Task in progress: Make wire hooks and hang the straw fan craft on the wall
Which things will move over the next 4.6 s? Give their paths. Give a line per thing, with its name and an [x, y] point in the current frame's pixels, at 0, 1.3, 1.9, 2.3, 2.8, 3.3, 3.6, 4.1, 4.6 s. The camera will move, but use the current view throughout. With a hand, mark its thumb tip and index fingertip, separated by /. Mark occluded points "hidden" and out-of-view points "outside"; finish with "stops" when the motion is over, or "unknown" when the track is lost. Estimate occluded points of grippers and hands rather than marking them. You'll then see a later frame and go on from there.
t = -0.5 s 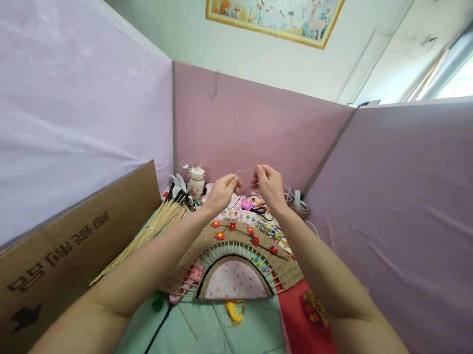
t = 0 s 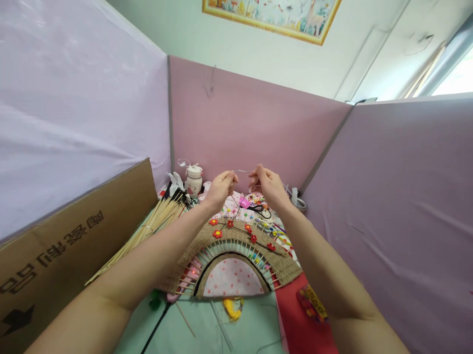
thin wire hook: [241, 171] [237, 192] [244, 208] [248, 200] [256, 215] [247, 195] [236, 193] [246, 197] [246, 189]
left hand: [234, 168]/[234, 181] [237, 184]/[236, 196] [253, 204]/[237, 214] [255, 200]/[243, 207] [266, 214]/[247, 218] [248, 191]/[241, 199] [231, 181]/[233, 185] [245, 198]/[241, 207] [240, 189]/[240, 194]
right hand: [260, 163]/[252, 175] [243, 190]/[245, 203] [246, 206]/[258, 222] [251, 204]/[257, 219] [260, 227]/[259, 239] [263, 208]/[256, 205] [241, 212]/[236, 218] [253, 197]/[248, 209] [252, 200]/[247, 212]

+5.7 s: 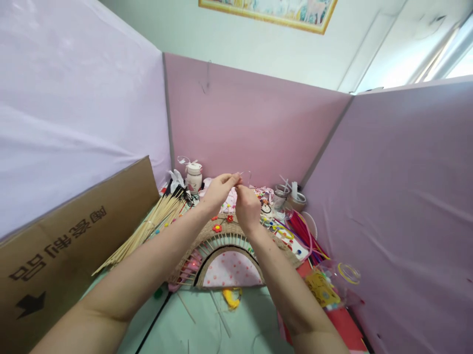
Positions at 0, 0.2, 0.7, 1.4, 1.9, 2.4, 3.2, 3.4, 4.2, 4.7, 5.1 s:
thin wire hook: [242, 174] [237, 172] [232, 145] [220, 140] [223, 150] [216, 162] [206, 177] [208, 172] [208, 166] [227, 146] [227, 144]
thin wire hook: hidden hidden [246, 162] [247, 154] [248, 155] [242, 150] [237, 180] [233, 180] [239, 172] [253, 148] [255, 158]
left hand: [237, 171]/[238, 180] [232, 167]/[231, 173] [227, 140]/[231, 146] [227, 136]/[231, 142] [230, 137]/[234, 145] unknown
right hand: [237, 189]/[233, 189] [238, 188]/[236, 185] [248, 156]/[244, 146] [254, 142]/[249, 140] [255, 138]/[249, 143] [239, 168]/[253, 151] [240, 190]/[241, 179] [238, 193]/[238, 182] [249, 179]/[242, 177] [261, 161]/[257, 157] [259, 166]/[255, 159]

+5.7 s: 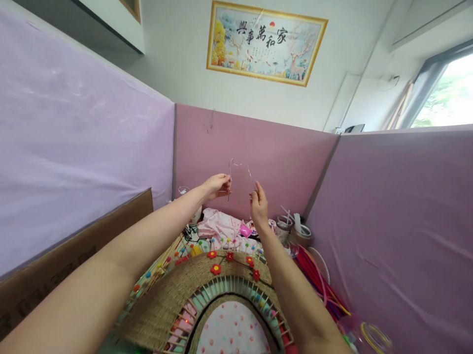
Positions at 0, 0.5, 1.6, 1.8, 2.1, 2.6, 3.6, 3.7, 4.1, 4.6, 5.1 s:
straw fan craft with red flowers: [229, 290] [229, 290] [229, 290] [229, 290] [229, 290] [229, 290] [231, 289] [232, 286] [228, 292] [241, 217] [249, 156]
thin wire hook: [230, 177] [239, 120] [240, 131] [241, 133] [241, 133] [240, 135] [240, 135] [240, 135] [240, 135] [240, 135] hidden
thin wire hook: [252, 179] [261, 126] [257, 137] [257, 137] [259, 135] [257, 137] [257, 137] [257, 137] [257, 137] [257, 137] hidden
left hand: [231, 175]/[231, 181] [237, 129]/[236, 134] unknown
right hand: [254, 191]/[254, 182] [256, 145]/[252, 144] [252, 158]/[250, 155] [251, 157]/[249, 153] [250, 160]/[252, 150] [256, 174]/[260, 166] [268, 345]/[273, 352] [264, 332]/[267, 342] outside/[274, 336] [262, 255]/[267, 244] [258, 187]/[261, 185]

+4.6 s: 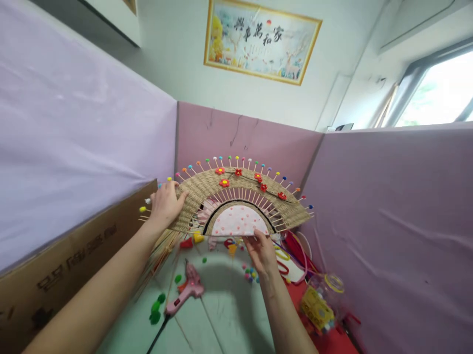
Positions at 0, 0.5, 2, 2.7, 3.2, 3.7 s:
straw fan craft with red flowers: [238, 197] [244, 151] [237, 153] stops
left hand: [186, 190]/[179, 184] [216, 170]/[206, 171] [221, 165]/[219, 166] [222, 186]/[220, 188] [193, 219]/[186, 219] [165, 298]/[158, 293]
right hand: [254, 229]/[259, 223] [252, 177]/[255, 176] [242, 171]/[245, 172] [234, 190]/[237, 195] [258, 235]/[261, 230] [248, 312]/[249, 309]

